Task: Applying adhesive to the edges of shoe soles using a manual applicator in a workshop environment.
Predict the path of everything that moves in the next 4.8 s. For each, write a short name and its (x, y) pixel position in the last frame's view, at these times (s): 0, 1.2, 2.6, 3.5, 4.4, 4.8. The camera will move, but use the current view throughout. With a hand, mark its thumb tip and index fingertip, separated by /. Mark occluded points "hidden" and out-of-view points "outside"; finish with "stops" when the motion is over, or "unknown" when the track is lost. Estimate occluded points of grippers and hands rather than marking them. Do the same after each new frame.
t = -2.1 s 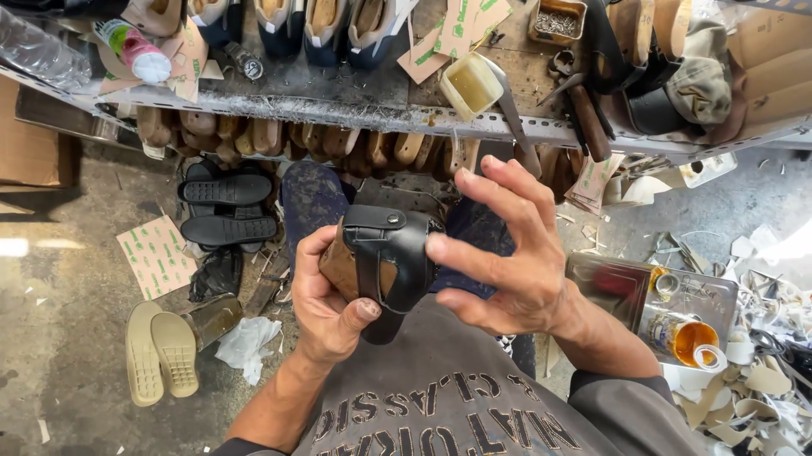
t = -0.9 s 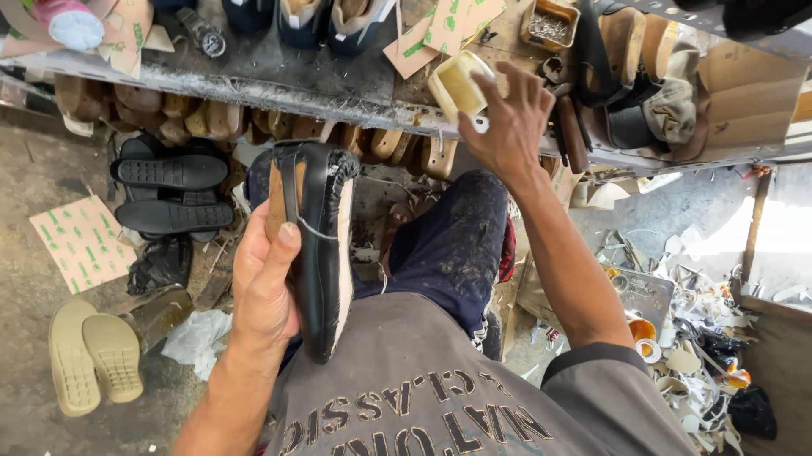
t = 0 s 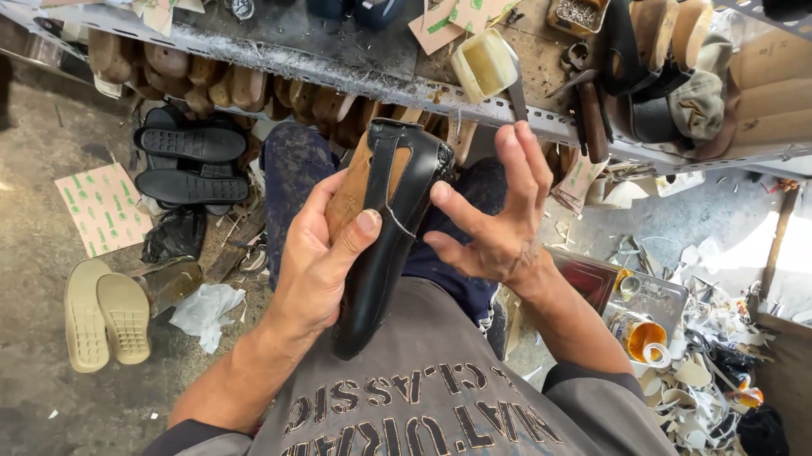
black leather shoe on wooden last: (384, 231) (372, 228) (378, 243) (363, 230) (352, 198) (309, 186)
left hand: (378, 209)/(369, 166) (361, 218)/(352, 171) (360, 268)/(341, 195) (357, 225)/(337, 178) (318, 163)/(336, 154) (268, 170)/(326, 162)
right hand: (422, 238)/(430, 191) (418, 271)/(402, 227) (464, 301)/(433, 245) (496, 199)/(551, 133) (393, 263)/(407, 192) (478, 110)/(519, 52)

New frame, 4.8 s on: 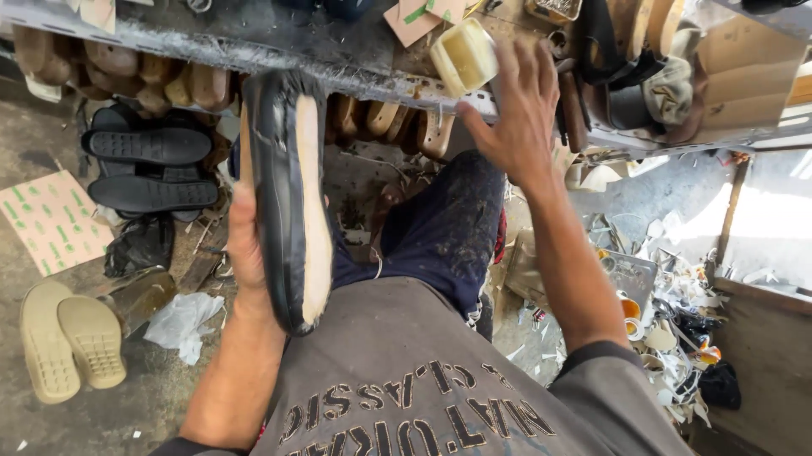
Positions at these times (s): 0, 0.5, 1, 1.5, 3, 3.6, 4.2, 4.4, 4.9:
black leather shoe on wooden last: (288, 200) (293, 208) (387, 249) (403, 274) (385, 265) (382, 253) (366, 245) (363, 244) (356, 236)
left hand: (242, 187)/(304, 171) (259, 193)/(299, 164) (362, 242)/(379, 173) (379, 276)/(389, 201) (360, 270)/(373, 193) (350, 248)/(369, 191) (337, 228)/(362, 190) (337, 222)/(356, 181) (327, 209)/(353, 199)
right hand: (458, 104)/(497, 42) (470, 89)/(487, 50) (450, 296)/(443, 230) (467, 320)/(455, 277) (446, 336)/(426, 317) (431, 350)/(408, 311) (403, 365)/(398, 336) (419, 332)/(401, 284) (412, 346)/(385, 315)

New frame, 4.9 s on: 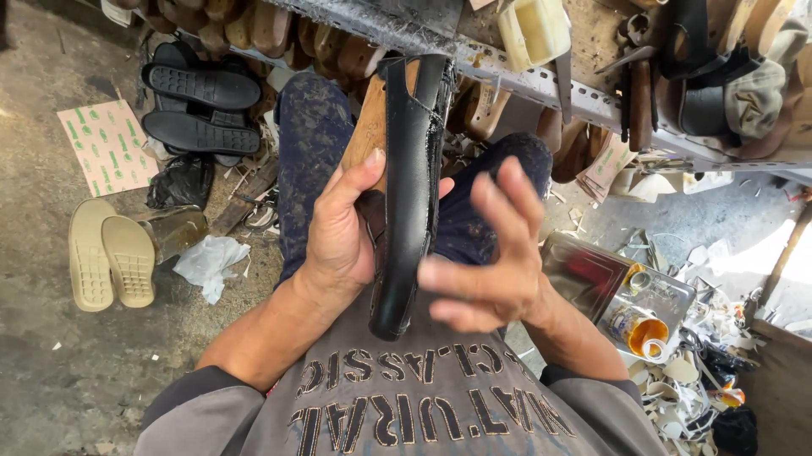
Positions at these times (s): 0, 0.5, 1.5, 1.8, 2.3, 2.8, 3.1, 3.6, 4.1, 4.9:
black leather shoe on wooden last: (403, 190) (402, 185) (397, 164) (419, 181) (429, 213) (427, 220) (424, 230) (428, 244) (425, 247) (421, 245)
left hand: (380, 157)/(407, 151) (377, 148)/(405, 146) (376, 132)/(389, 104) (396, 145)/(419, 128) (426, 171)/(433, 171) (416, 176)/(423, 183) (413, 182)/(421, 191) (420, 198)/(428, 208) (416, 200)/(428, 213) (403, 205)/(428, 206)
right hand: (442, 309)/(420, 273) (432, 340)/(407, 316) (533, 104)/(543, 94) (450, 325)/(459, 249) (454, 321)/(452, 266) (459, 326)/(452, 284) (454, 326)/(450, 300) (454, 320)/(441, 279) (448, 313)/(441, 303) (450, 314)/(444, 293)

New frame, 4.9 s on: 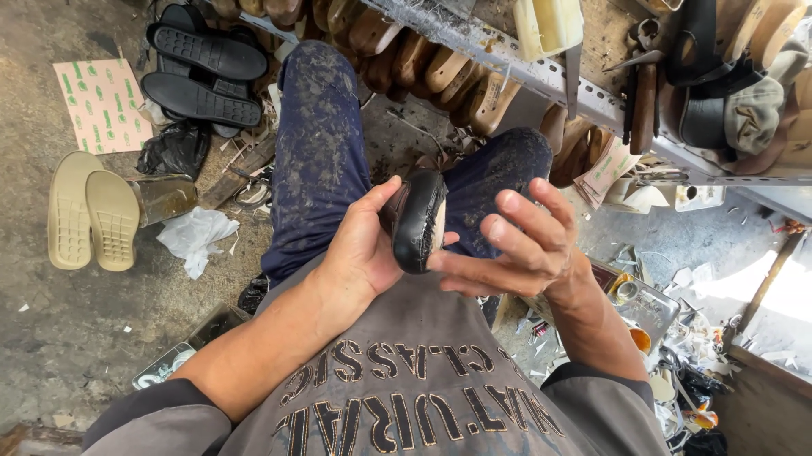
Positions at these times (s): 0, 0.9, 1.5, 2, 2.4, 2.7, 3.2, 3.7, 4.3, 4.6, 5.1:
black leather shoe on wooden last: (416, 222) (413, 218) (412, 215) (415, 218) (414, 216) (415, 216) (417, 220) (413, 215) (408, 214) (412, 218) (411, 199)
left hand: (402, 178)/(427, 184) (395, 179)/(424, 185) (394, 177)/(422, 183) (404, 174)/(417, 182) (406, 173)/(417, 180) (408, 173)/(417, 180) (409, 174)/(412, 176) (396, 168)/(400, 165) (408, 160)/(414, 162) (396, 171)/(423, 149) (345, 170)/(388, 122)
right hand: (441, 287)/(438, 262) (441, 284)/(433, 257) (435, 289)/(423, 259) (442, 321)/(430, 280) (448, 320)/(436, 271) (436, 315)/(425, 274) (442, 318)/(426, 269) (453, 304)/(433, 239) (449, 337)/(426, 280) (561, 175)/(599, 134) (518, 151)/(524, 113)

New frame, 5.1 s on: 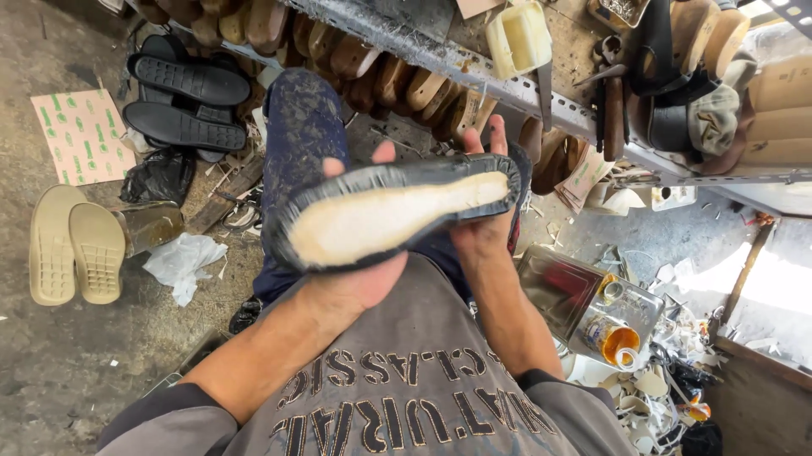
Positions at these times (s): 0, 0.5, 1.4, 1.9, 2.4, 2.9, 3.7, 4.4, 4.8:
black leather shoe on wooden last: (396, 212) (348, 162) (356, 187) (314, 171) (356, 179) (356, 175) (365, 196) (386, 199) (382, 179)
left hand: (330, 187)/(369, 139) (288, 150)/(337, 141) (297, 187)/(351, 151) (270, 114)/(302, 133) (305, 106)/(386, 124) (305, 152)/(397, 162) (320, 172)/(391, 180) (344, 181)/(380, 135) (342, 155)/(373, 127)
right hand: (496, 160)/(499, 124) (514, 98)/(545, 52) (493, 191)/(516, 153) (488, 88)/(514, 30) (520, 111)/(528, 76) (453, 86)/(469, 39) (440, 210)/(428, 175) (430, 204)/(411, 146) (383, 240)/(372, 179)

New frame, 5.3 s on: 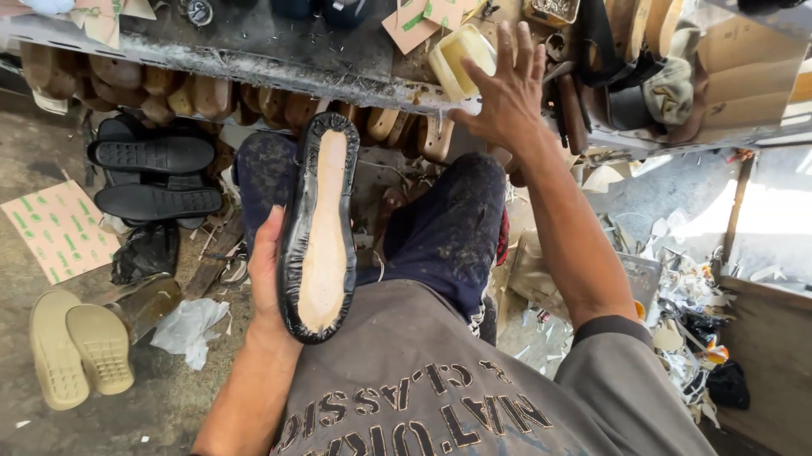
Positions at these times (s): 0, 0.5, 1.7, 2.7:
black leather shoe on wooden last: (320, 228) (329, 217) (346, 224) (383, 257)
left hand: (279, 211)/(328, 196) (288, 195)/(351, 190) (297, 214)/(354, 205) (338, 251)/(361, 200)
right hand: (449, 118)/(461, 60) (466, 132)/(476, 124) (380, 388)/(344, 349) (413, 316)/(374, 257)

